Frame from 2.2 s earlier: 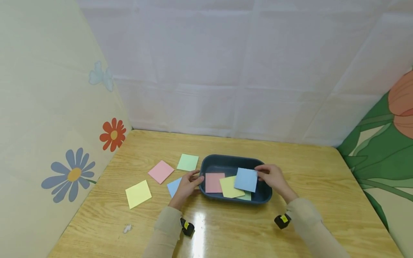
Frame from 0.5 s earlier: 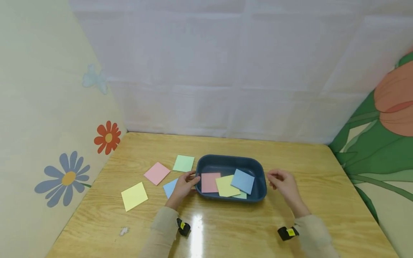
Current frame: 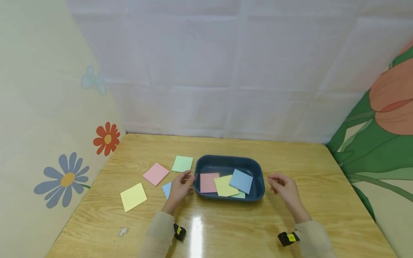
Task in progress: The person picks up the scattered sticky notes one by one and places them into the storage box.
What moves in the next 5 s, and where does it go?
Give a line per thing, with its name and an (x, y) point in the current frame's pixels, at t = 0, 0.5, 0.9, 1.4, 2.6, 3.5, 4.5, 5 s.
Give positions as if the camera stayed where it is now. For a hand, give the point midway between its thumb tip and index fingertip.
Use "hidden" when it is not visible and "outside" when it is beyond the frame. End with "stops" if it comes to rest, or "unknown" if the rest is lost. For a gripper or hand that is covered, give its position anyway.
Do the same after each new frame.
left hand: (193, 175) (187, 180) (184, 181) (186, 184) (176, 176) (175, 168) (174, 164) (175, 169)
right hand: (271, 180) (272, 181) (272, 183) (267, 181) (260, 181) stops

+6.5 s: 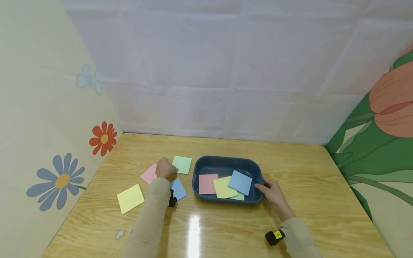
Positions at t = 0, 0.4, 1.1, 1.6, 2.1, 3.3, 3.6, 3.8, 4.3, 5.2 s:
green sticky note pad: (181, 165) (182, 164) (181, 164) (180, 163) (180, 163) (179, 161) (178, 161) (178, 161) (178, 158) (183, 157)
left hand: (174, 171) (175, 171) (174, 172) (173, 171) (174, 165) (172, 162) (171, 162) (171, 161) (171, 159) (176, 158)

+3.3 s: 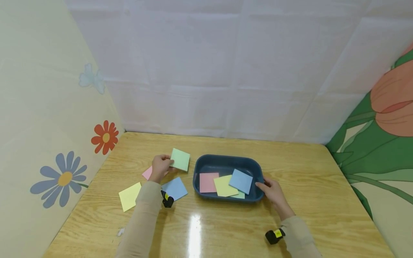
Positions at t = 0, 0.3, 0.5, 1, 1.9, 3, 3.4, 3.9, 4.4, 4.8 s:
green sticky note pad: (179, 160) (179, 159) (178, 159) (179, 157) (184, 155) (197, 158) (201, 160) (207, 164) (211, 167) (217, 172)
left hand: (173, 161) (172, 161) (172, 160) (172, 158) (177, 157) (189, 160) (195, 162) (201, 164) (206, 166) (209, 168)

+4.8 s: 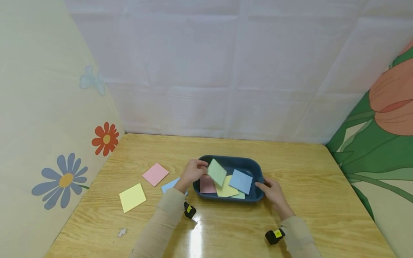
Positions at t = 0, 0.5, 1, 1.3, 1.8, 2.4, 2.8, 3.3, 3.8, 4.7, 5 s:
left hand: (209, 169) (211, 169) (211, 169) (210, 169) (208, 168) (202, 167) (197, 166) (191, 165) (183, 165) (171, 164) (166, 165)

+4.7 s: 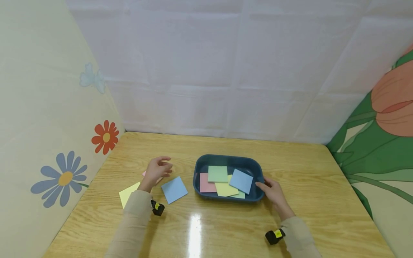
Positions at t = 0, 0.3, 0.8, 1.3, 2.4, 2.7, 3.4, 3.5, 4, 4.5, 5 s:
left hand: (171, 163) (166, 164) (159, 163) (155, 162) (148, 168) (149, 172) (148, 176) (148, 176) (149, 176) (150, 173) (149, 169)

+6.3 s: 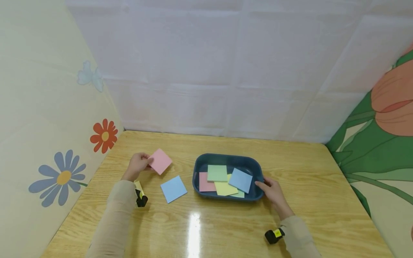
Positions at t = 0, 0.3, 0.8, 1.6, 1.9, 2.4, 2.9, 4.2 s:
pink sticky note pad: (159, 161) (162, 157) (163, 156) (170, 156) (172, 156) (178, 155) (185, 155) (205, 160)
left hand: (152, 160) (153, 157) (155, 155) (161, 155) (164, 155) (171, 154) (178, 154) (200, 156)

